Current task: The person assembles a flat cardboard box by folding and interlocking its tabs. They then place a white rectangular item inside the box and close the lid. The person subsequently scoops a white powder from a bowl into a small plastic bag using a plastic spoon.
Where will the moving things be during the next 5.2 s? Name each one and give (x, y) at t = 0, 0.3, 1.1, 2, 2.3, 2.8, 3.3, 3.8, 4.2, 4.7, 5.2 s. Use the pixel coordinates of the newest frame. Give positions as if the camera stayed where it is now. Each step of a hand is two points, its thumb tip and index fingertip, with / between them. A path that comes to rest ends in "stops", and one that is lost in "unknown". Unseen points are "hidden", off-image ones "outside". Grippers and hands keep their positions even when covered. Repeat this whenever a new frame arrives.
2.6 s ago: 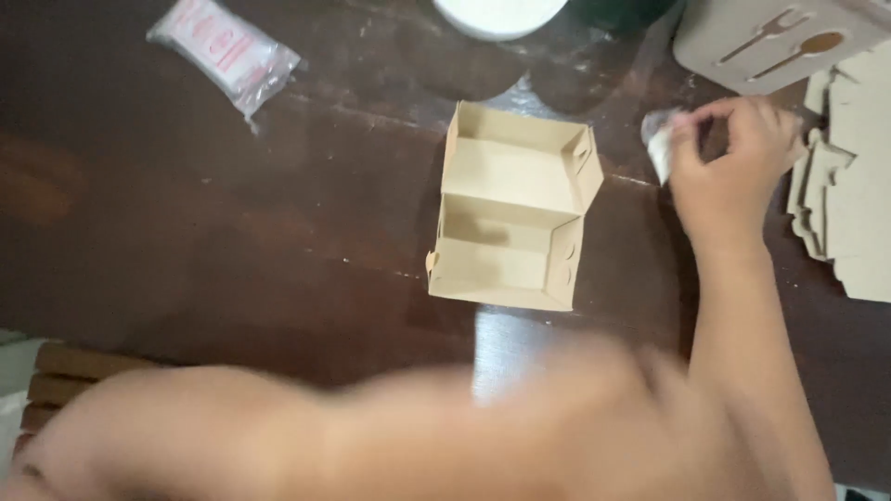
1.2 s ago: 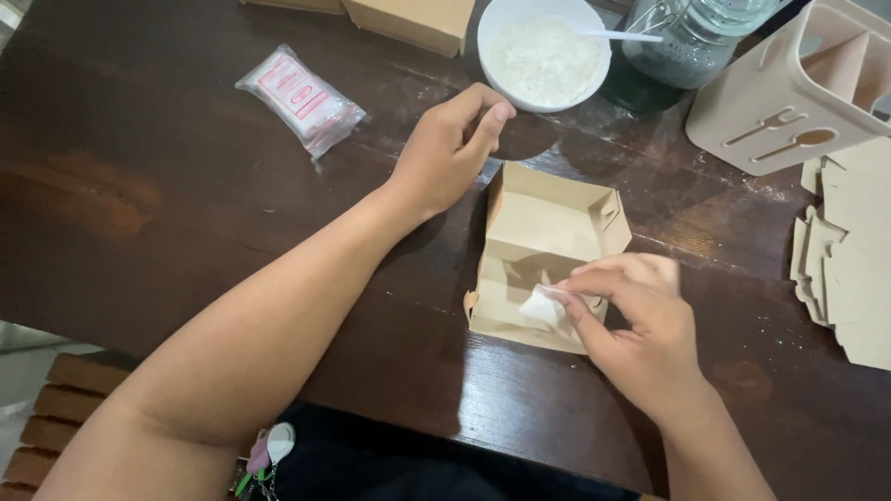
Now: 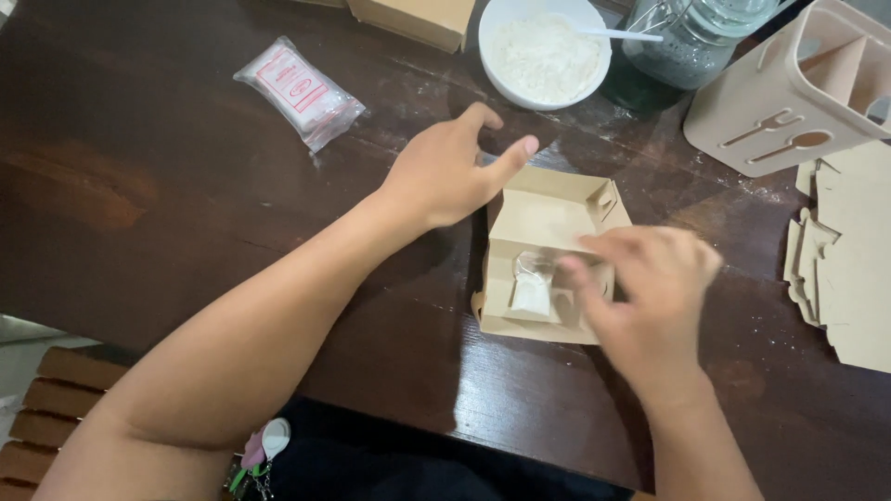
brown cardboard clamshell box: (548, 253) (558, 257) (580, 221) (580, 195) (583, 201) (576, 198) (598, 175) (597, 172) (601, 175) (610, 174) (607, 171)
left hand: (532, 145)/(497, 129) (530, 178)/(508, 134) (514, 200)/(560, 161) (568, 192)/(583, 153) (568, 194)/(583, 171) (566, 230)/(585, 175) (538, 188)/(534, 176) (535, 191)/(520, 154) (538, 187)/(526, 156) (538, 189)/(552, 171) (536, 181)/(540, 156)
right hand: (570, 261)/(583, 247) (657, 208)/(636, 197) (645, 256)/(659, 199) (613, 232)/(620, 228) (609, 236)/(614, 229) (618, 242)/(632, 193) (625, 225)/(652, 188) (621, 229)/(643, 191) (627, 226)/(656, 187) (638, 225)/(666, 182) (635, 224)/(663, 185)

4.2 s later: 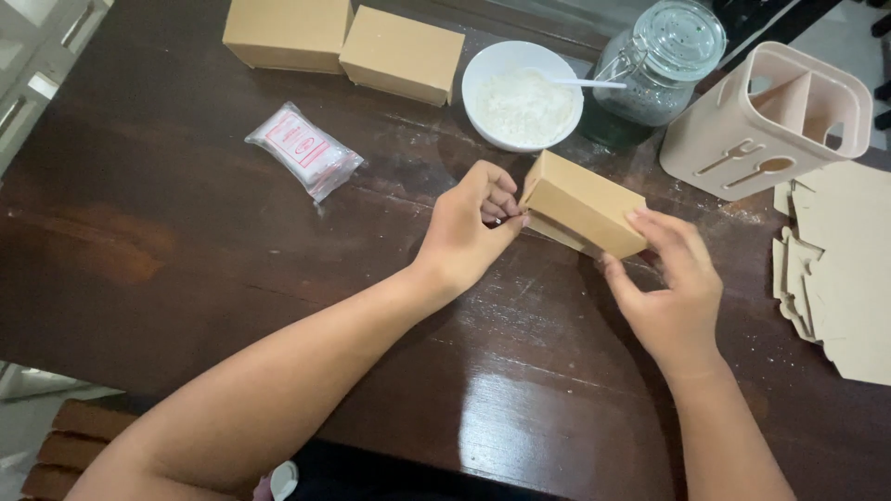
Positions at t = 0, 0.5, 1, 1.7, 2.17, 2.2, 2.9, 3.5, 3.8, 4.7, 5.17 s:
brown cardboard clamshell box: (582, 207) (589, 207) (586, 204) (578, 204) (588, 200) (588, 199) (563, 222) (427, 39) outside outside outside
left hand: (522, 222)/(509, 195) (522, 223)/(534, 207) (520, 216)/(522, 194) (519, 223)/(501, 214) (532, 261)/(572, 192) (528, 258)/(567, 197) (531, 262)/(523, 169) (392, 101)/outside (257, 26)/outside (253, 63)/outside (352, 127)/(305, 55)
right hand: (610, 254)/(631, 216) (619, 252)/(639, 212) (616, 251)/(636, 214) (608, 258)/(621, 226) (585, 270)/(599, 215) (585, 271)/(596, 217) (593, 272)/(599, 219) (610, 261)/(623, 210) (614, 255)/(624, 211) (612, 251)/(622, 208) (569, 283)/(578, 231)

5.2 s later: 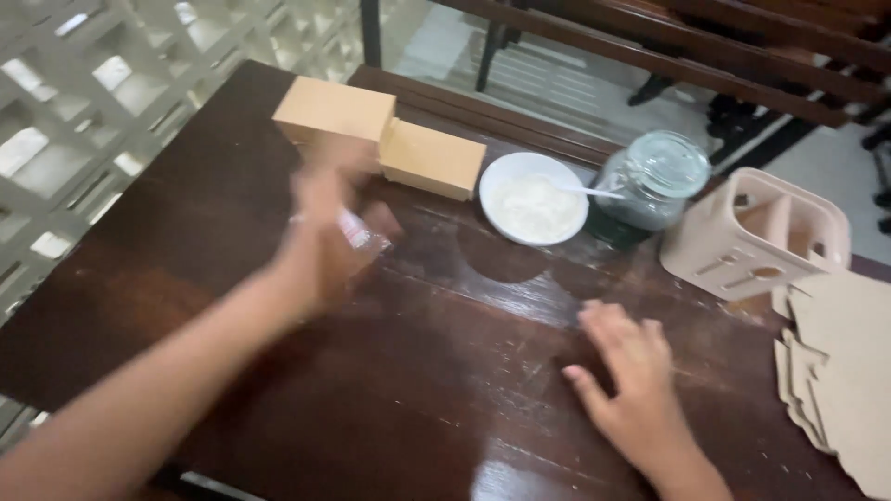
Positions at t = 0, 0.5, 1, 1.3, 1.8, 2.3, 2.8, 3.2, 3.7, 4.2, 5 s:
white bowl of powder with plastic spoon: (533, 199) (533, 199) (533, 199) (533, 199) (529, 202) (534, 292) (545, 387) (535, 380) stops
red-printed pack of plastic bags: (354, 232) (354, 232) (354, 232) (354, 232) (354, 232) (354, 232) (354, 232) (354, 232) (408, 260) (491, 311) (491, 349)
left hand: (384, 224)/(355, 169) (545, 340)/(536, 332) (517, 293)/(522, 283) (461, 243)/(466, 213) (507, 250)/(505, 242) (511, 348)/(499, 347) (522, 463)/(506, 429) (342, 267)/(361, 209) (411, 289)/(402, 257) (515, 352)/(491, 281) (510, 357)/(485, 324)
right hand: (572, 373)/(580, 323) (814, 340)/(823, 328) (810, 361)/(831, 367) (815, 359)/(830, 366) (776, 333)/(790, 323) (756, 327)/(749, 336) (763, 338)/(766, 356) (753, 331)/(752, 346) (767, 345)/(761, 349) (533, 361)/(513, 341) (525, 358)/(517, 351)

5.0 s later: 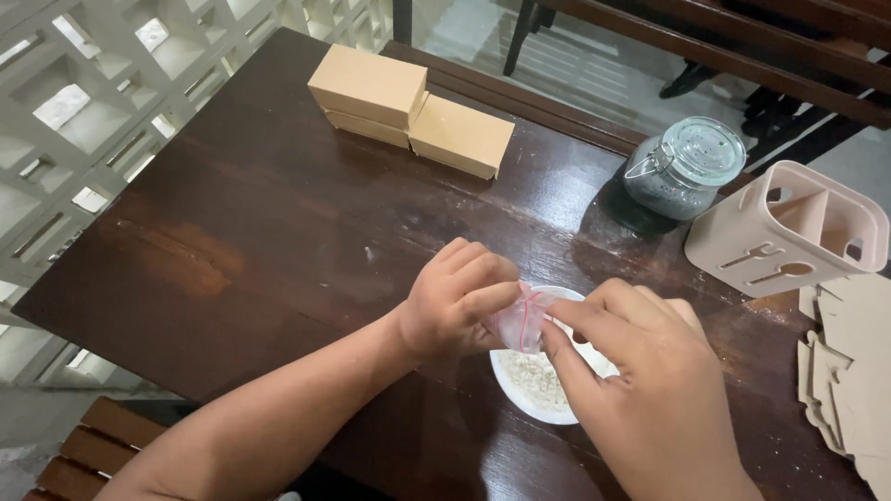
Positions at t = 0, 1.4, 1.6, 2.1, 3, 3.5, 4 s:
red-printed pack of plastic bags: (518, 317) (438, 212) stops
small clear zip bag: hidden (569, 300) (550, 303) (555, 314) (560, 321) (553, 326) (552, 326)
left hand: (535, 328)/(512, 294) (526, 318)/(539, 228) (549, 317)/(545, 294) (539, 304)/(533, 308) (559, 351)/(555, 336) (551, 326)/(546, 331) (547, 323)/(544, 331)
right hand: (551, 329)/(544, 321) (596, 301)/(593, 315) (571, 305)/(573, 321) (567, 313)/(567, 322) (559, 333)/(569, 347) (554, 338)/(551, 344) (549, 337)/(552, 339)

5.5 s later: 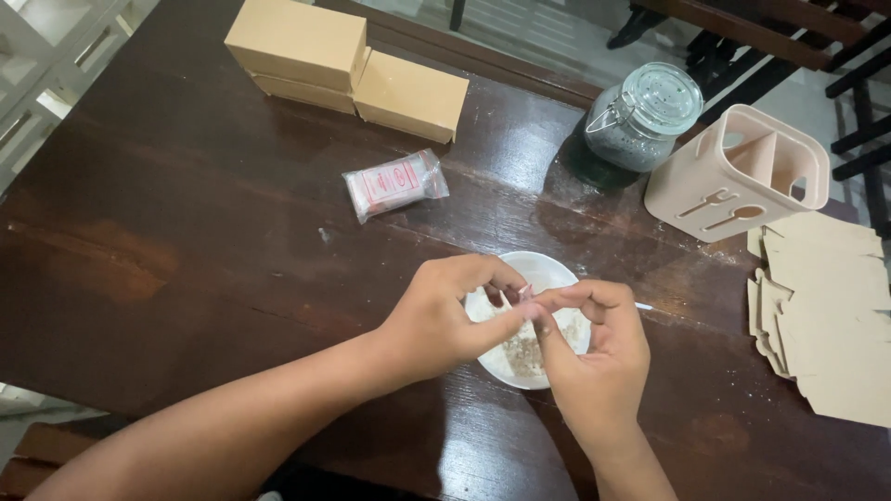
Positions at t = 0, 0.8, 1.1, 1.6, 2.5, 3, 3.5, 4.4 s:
small clear zip bag: (529, 299) (529, 300) (528, 301) (519, 297) (485, 370) (537, 280) (529, 264) (546, 254)
left hand: (532, 315)/(523, 304) (520, 300)/(507, 310) (513, 303)/(492, 313) (515, 294)/(493, 311) (502, 332)/(488, 344) (514, 292)/(520, 251) (504, 275)/(514, 235) (524, 305)/(530, 308)
right hand: (532, 310)/(562, 301) (530, 308)/(533, 319) (540, 305)/(543, 310) (524, 319)/(522, 324) (521, 352)/(518, 378) (536, 322)/(532, 298) (498, 343)/(507, 270) (501, 359)/(530, 259)

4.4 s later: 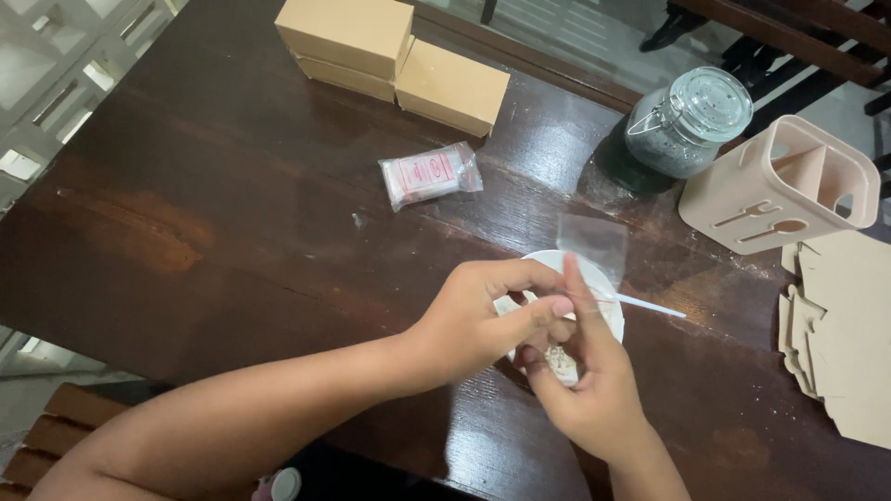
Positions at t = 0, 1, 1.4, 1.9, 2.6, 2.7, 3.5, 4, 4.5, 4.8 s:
small clear zip bag: (590, 255) (586, 289) (567, 301) (576, 283) (567, 284) (564, 285) (561, 316) (606, 286) (567, 322) (559, 331)
left hand: (568, 305)/(572, 308) (559, 313)/(555, 319) (544, 271)/(530, 294) (535, 262)/(525, 272) (558, 291)/(544, 294) (563, 294)/(553, 288) (574, 328)/(565, 324) (551, 280)/(547, 282) (555, 301)/(565, 277) (548, 311)/(567, 278)
right hand: (534, 357)/(571, 259) (533, 342)/(566, 261) (528, 357)/(547, 263) (539, 346)/(588, 253) (537, 346)/(569, 256) (534, 349)/(566, 256) (520, 349)/(563, 266) (543, 344)/(594, 261) (558, 329)/(535, 332) (548, 340)/(518, 341)

